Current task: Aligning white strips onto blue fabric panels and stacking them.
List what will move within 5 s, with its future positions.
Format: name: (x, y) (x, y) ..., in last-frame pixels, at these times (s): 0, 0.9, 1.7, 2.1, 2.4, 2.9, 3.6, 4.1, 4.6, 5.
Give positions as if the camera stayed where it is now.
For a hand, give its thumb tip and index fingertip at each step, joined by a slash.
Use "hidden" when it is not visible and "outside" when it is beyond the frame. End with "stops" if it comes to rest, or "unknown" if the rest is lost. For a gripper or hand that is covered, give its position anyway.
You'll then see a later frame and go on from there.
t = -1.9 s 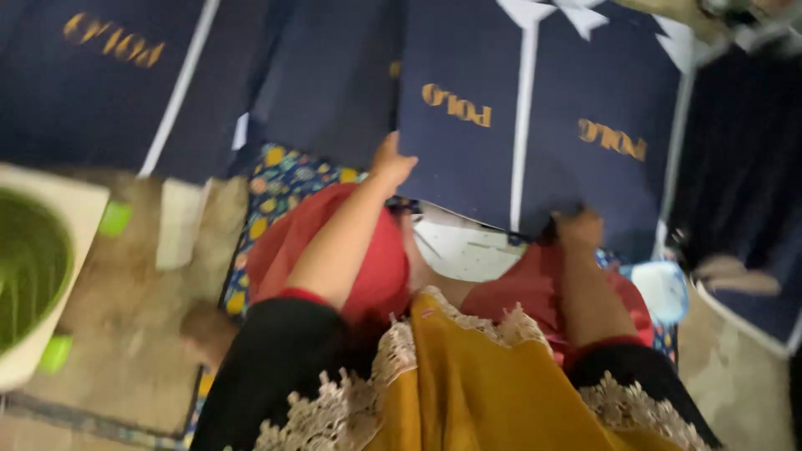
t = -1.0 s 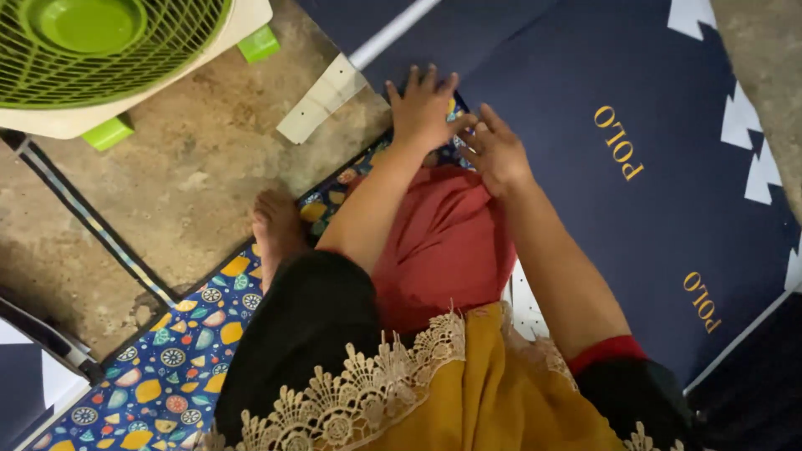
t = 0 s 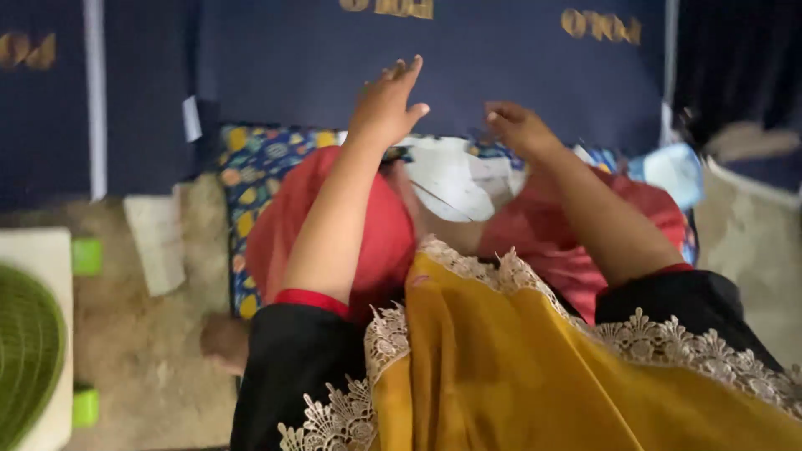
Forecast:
navy POLO sheet: (445, 53) (445, 53) (511, 48) (515, 46) (513, 34) (505, 44) (530, 36) (587, 51) (771, 89) outside
left hand: (424, 108)/(419, 58) (461, 140)/(476, 120) (483, 140)/(490, 89) (462, 135)/(483, 97) (463, 125)/(491, 76) (452, 132)/(472, 92) (465, 139)/(482, 89) (547, 129)/(559, 84) (741, 155)/(738, 94) outside
right hand: (489, 115)/(483, 111) (539, 158)/(544, 150) (582, 147)/(592, 118) (576, 161)/(600, 122) (566, 164)/(593, 116) (554, 154)/(567, 124) (538, 168)/(544, 127) (522, 158)/(555, 111) (722, 147)/(759, 136) outside

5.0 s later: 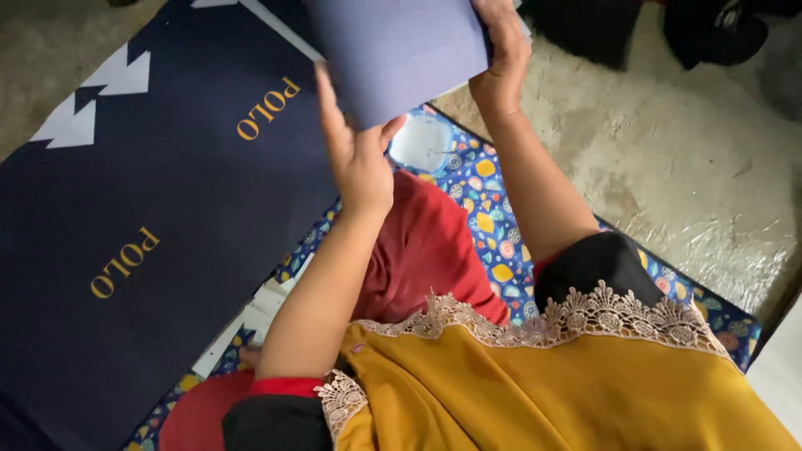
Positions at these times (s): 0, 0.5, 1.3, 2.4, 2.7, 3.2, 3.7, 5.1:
navy POLO sheet: (395, 53) (417, 34) (394, 46) (381, 56) stops
navy POLO sheet with cream back: (188, 194) (188, 194) (188, 194) (188, 194) (188, 220) (178, 232) (196, 234) (144, 222)
left hand: (377, 109)/(317, 70) (392, 145)/(377, 117) (351, 195)/(337, 179) (283, 267)/(269, 249) (277, 277)/(267, 254) (263, 271)/(239, 262) (269, 279)/(257, 265) (166, 227)/(176, 210)
right hand: (476, 24)/(474, 2) (482, 94)/(485, 31) (432, 106)/(417, 70) (285, 249)/(254, 235) (318, 230)/(292, 204) (302, 205)/(286, 204) (323, 225)/(307, 210) (214, 238)/(202, 201)

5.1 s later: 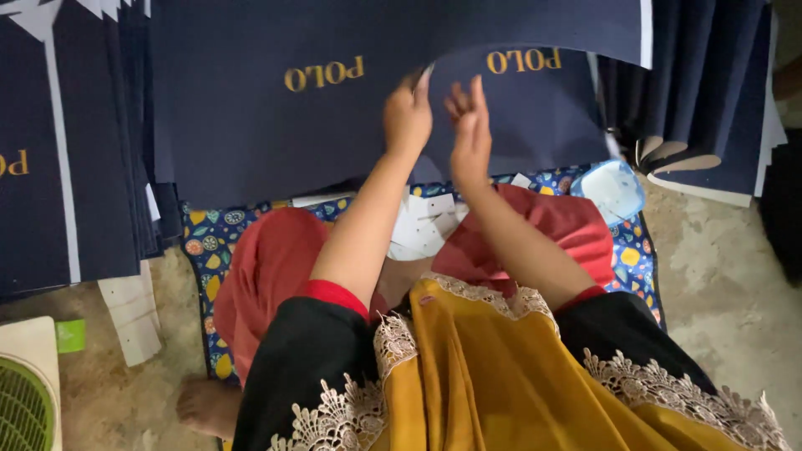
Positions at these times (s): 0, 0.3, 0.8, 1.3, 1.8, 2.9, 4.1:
navy POLO sheet with cream back: (395, 56) (385, 47) (382, 68) (392, 90) (382, 109) (376, 111) (366, 110)
left hand: (423, 76)/(429, 70) outside/(363, 1) (292, 132)/(292, 119) (293, 178)/(282, 177) (278, 167)/(278, 178) (270, 168)/(263, 169) (401, 186)/(399, 153)
right hand: (470, 118)/(479, 83) (379, 166)/(402, 121) (524, 98)/(524, 66) (515, 136)/(508, 109) (517, 142)/(524, 132) (516, 151)/(513, 144) (490, 175)/(495, 156)

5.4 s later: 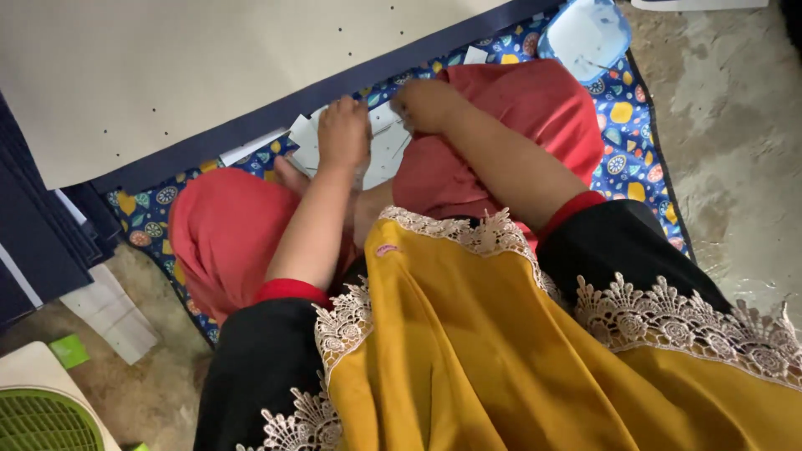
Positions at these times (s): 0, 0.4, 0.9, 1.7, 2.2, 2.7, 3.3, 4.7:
white punched card strip: hidden (381, 132) (385, 47) (410, 64) (394, 46) (388, 16) (382, 11) (373, 11)
white punched card strip: hidden hidden hidden hidden (342, 94) (354, 23) (354, 3) (341, 2)
small glue brush: hidden hidden hidden hidden hidden (599, 71) (599, 71) (589, 53)
left hand: (361, 133)/(360, 117) (358, 136)/(359, 138) (339, 146)/(319, 107) (347, 166)/(352, 152) (340, 108)/(342, 80) (353, 37)/(334, 6) (348, 56)/(351, 37) (392, 99)/(382, 72)
right hand: (412, 118)/(405, 114) (376, 151)/(363, 120) (380, 83)/(390, 91) (424, 36)/(383, 68) (401, 77)/(398, 61) (392, 38)/(399, 21) (382, 60)/(379, 30) (602, 46)/(598, 46)

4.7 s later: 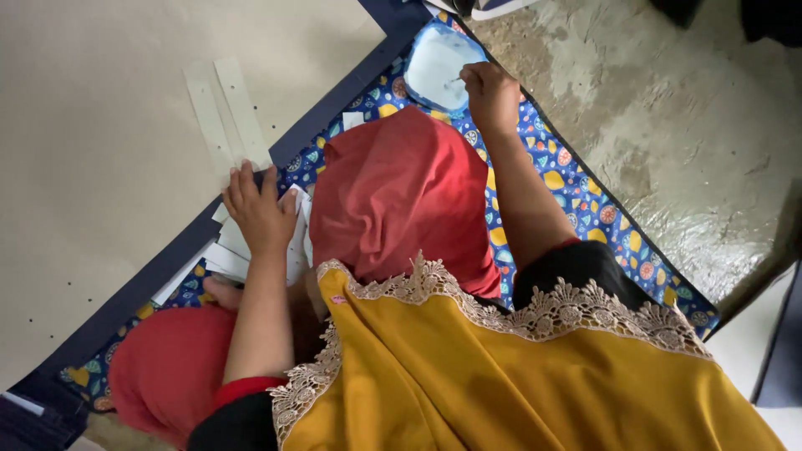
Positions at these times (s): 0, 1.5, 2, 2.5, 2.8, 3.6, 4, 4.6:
white punched card strip: (209, 119) (209, 119) (209, 119) (209, 119) (198, 112) (154, 131) (117, 144) (117, 144)
small glue brush: (459, 79) (434, 75) (357, 46) (212, 71) (223, 79) (214, 108) (221, 119) (208, 88)
left hand: (292, 188)/(273, 167) (288, 196)/(270, 177) (288, 193)/(261, 167) (290, 177)/(259, 155) (285, 173)/(245, 154) (281, 169)/(239, 156) (281, 168)/(240, 156) (285, 168)/(242, 150)
right hand: (466, 72)/(464, 71) (455, 53)/(449, 75) (387, 1)/(391, 20) (232, 31)/(240, 39) (239, 30)/(245, 47) (214, 70)/(218, 74) (215, 94)/(216, 93) (210, 66)/(210, 65)

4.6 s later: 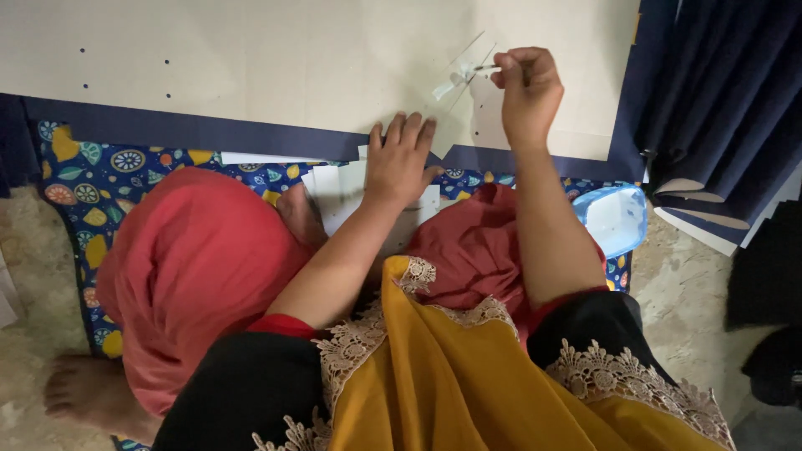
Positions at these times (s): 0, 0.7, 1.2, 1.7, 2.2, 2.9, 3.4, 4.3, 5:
white punched card strip: (466, 103) (466, 103) (466, 103) (466, 103) (466, 103) (451, 103) (442, 100) stops
white punched card strip: (446, 75) (446, 75) (446, 75) (446, 75) (446, 75) (431, 72) stops
small glue brush: (481, 68) (477, 92) (451, 109) (470, 101) (495, 88) (468, 66) (449, 47) (465, 50) (463, 59)
left hand: (440, 168)/(429, 123) (461, 189)/(442, 147) (448, 180)/(437, 141) (444, 178)/(436, 143) (445, 177)/(437, 142) (439, 156)/(422, 116) (435, 154)/(415, 115) stops
right hand: (506, 59)/(508, 59) (495, 78)/(493, 80) (461, 101)/(458, 100) (482, 93)/(479, 94) (511, 79)/(508, 80) (488, 60)/(489, 59) (461, 43)/(458, 44) (482, 41)/(483, 42) (489, 48)/(493, 50)

